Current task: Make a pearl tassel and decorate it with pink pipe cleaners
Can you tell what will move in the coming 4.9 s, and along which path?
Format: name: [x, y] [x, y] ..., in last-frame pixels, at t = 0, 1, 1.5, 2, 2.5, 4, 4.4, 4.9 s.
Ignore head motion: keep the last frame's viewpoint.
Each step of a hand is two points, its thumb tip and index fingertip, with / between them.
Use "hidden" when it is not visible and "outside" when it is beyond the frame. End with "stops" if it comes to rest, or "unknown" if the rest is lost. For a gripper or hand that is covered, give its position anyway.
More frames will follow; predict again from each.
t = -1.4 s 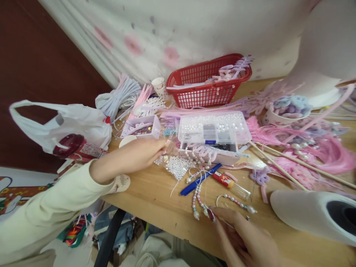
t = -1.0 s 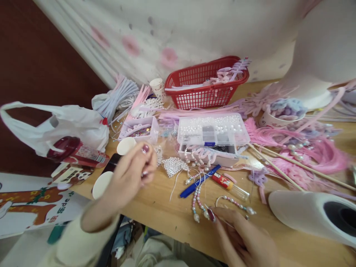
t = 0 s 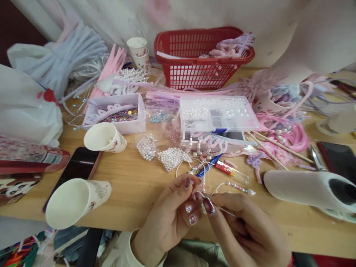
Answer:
left hand: [195, 180]/[197, 184] [200, 182]/[205, 185] [206, 188]/[212, 190] [206, 185]/[199, 189] [203, 193]/[198, 199] [217, 216]/[221, 223] [195, 188]/[198, 174] [195, 183]/[199, 167]
right hand: [209, 203]/[202, 204] [211, 200]/[206, 202] [210, 202]/[208, 203] [208, 199]/[201, 199] [206, 201]/[194, 205] [217, 222]/[209, 218] [228, 217]/[221, 232] [204, 219]/[202, 236]

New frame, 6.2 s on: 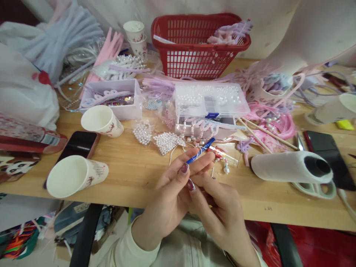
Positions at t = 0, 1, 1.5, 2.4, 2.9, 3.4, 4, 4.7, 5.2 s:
pearl strand on long white thread: [224, 161] [226, 162] [226, 160] [230, 157] [229, 159] [225, 180] [243, 199] hidden hidden
left hand: [190, 161]/[198, 151] [196, 191]/[187, 197] [197, 209]/[188, 207] [207, 194]/[173, 197] [150, 168]/[154, 189] [82, 177]/[101, 177] [107, 126]/[107, 135] unknown
right hand: [191, 187]/[186, 198] [191, 195]/[187, 208] [192, 206]/[189, 217] [198, 193]/[188, 196] [205, 179]/[205, 181] [213, 175]/[213, 176] [231, 182]/[219, 168] [225, 180]/[223, 168] [212, 153]/[206, 149]

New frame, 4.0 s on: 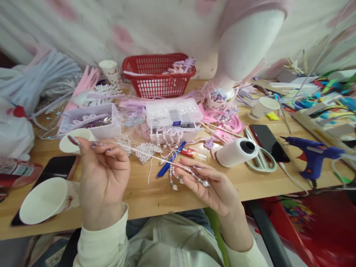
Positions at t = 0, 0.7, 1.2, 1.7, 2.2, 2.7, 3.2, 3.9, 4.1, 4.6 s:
pearl strand on long white thread: [195, 176] [171, 187] hidden hidden hidden [117, 241] [145, 174] [151, 133] [146, 136] [147, 133]
pink and white pearl strand: [175, 175] [175, 175] [175, 175] [175, 170] [175, 170] [169, 203] hidden hidden [153, 155] [152, 145]
left hand: [84, 136]/[85, 148] [136, 111]/[140, 128] unknown
right hand: [195, 170]/[184, 161] [193, 171]/[192, 162] [183, 152]/[178, 150] [180, 149]/[175, 152] [179, 147]/[176, 152] [194, 126]/[186, 133] unknown

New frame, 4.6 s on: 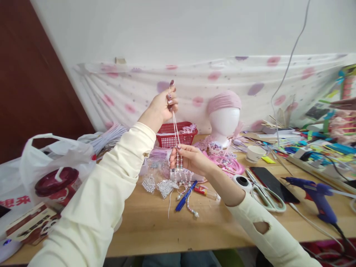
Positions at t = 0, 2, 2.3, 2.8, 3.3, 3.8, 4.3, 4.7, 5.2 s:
pearl strand on long white thread: [176, 165] [215, 195] [219, 212] [220, 218] [223, 222] [218, 200] [210, 201] [203, 203] [209, 197]
pink and white pearl strand: [182, 166] [219, 196] [222, 213] [224, 222] [227, 225] [219, 217] [211, 209] [205, 203] [211, 197]
pastel pearl strand: [189, 206] [189, 206] [189, 206] [192, 213] [192, 208] [206, 200] [209, 203] [203, 201] [210, 199]
left hand: [180, 84]/[170, 91] [195, 129]/[194, 133] [185, 164]/[187, 169] [193, 191]/[189, 193] [187, 185]/[189, 193] [204, 176]/[202, 181] [211, 180]/[206, 182] [198, 176]/[199, 181] [177, 191]/[178, 195]
right hand: [173, 148]/[173, 155] [208, 176]/[214, 183] [217, 189]/[224, 200] [218, 195]/[223, 213] [222, 197]/[224, 213] [215, 182]/[207, 192] [208, 185]/[201, 193] [201, 186]/[200, 196] [211, 181]/[210, 186]

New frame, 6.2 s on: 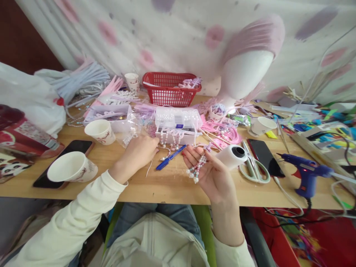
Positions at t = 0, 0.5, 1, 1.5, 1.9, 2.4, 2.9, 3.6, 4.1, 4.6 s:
pearl strand on long white thread: [195, 168] [196, 165] [195, 166] [190, 154] [179, 157] [172, 160] [170, 163] [176, 150] [171, 152] [173, 140]
pink and white pearl strand: [197, 169] [198, 166] [198, 168] [191, 155] [181, 158] [175, 161] [173, 164] [179, 151] [177, 152] [180, 143]
pastel pearl strand: [196, 171] [197, 169] [196, 171] [190, 157] [178, 158] [169, 160] [167, 163] [171, 149] [159, 156] [157, 144]
short pearl strand: [166, 155] [166, 155] [166, 155] [161, 153] [173, 151] [165, 159] [164, 162] [164, 147] [149, 154] [141, 145]
clear bag of white pearls: [139, 137] [138, 131] [141, 134] [131, 138] stops
left hand: [156, 146]/[155, 147] [159, 147]/[157, 151] [157, 149]/[157, 150] [160, 144]/[161, 146] [176, 138]/[173, 145] [173, 137]/[179, 136] [174, 136]/[178, 135] [163, 116]/[176, 133] [151, 119]/[187, 154] [190, 164]/[192, 145]
right hand: [204, 149]/[199, 150] [205, 148]/[198, 149] [203, 150]/[197, 151] [190, 140]/[183, 143] [177, 140]/[170, 146] [173, 145]/[165, 153] [170, 148]/[163, 156] [174, 139]/[165, 146] [167, 124]/[163, 133] [171, 111]/[161, 125]

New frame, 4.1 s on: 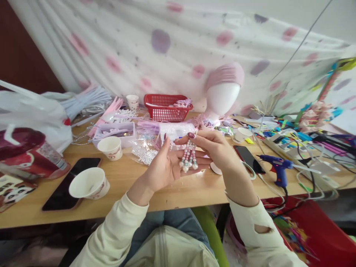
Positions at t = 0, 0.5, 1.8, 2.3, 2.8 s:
pearl strand on long white thread: [188, 157] [196, 146] [202, 140] [202, 143] [205, 162]
pink and white pearl strand: [193, 156] [201, 148] [209, 140] [208, 145] [211, 163]
pastel pearl strand: [186, 159] [192, 147] [198, 141] [200, 145] [201, 165]
short pearl strand: [183, 156] [189, 146] [193, 140] [195, 142] [196, 160]
left hand: [179, 134]/[201, 157] [210, 160]/[204, 150] [195, 136]/[201, 135] [218, 138]/[216, 137] [184, 123]/[190, 120]
right hand: [185, 137]/[178, 143] [197, 128]/[185, 137] [201, 117]/[191, 120] [199, 118]/[187, 124] [201, 138]/[190, 150]

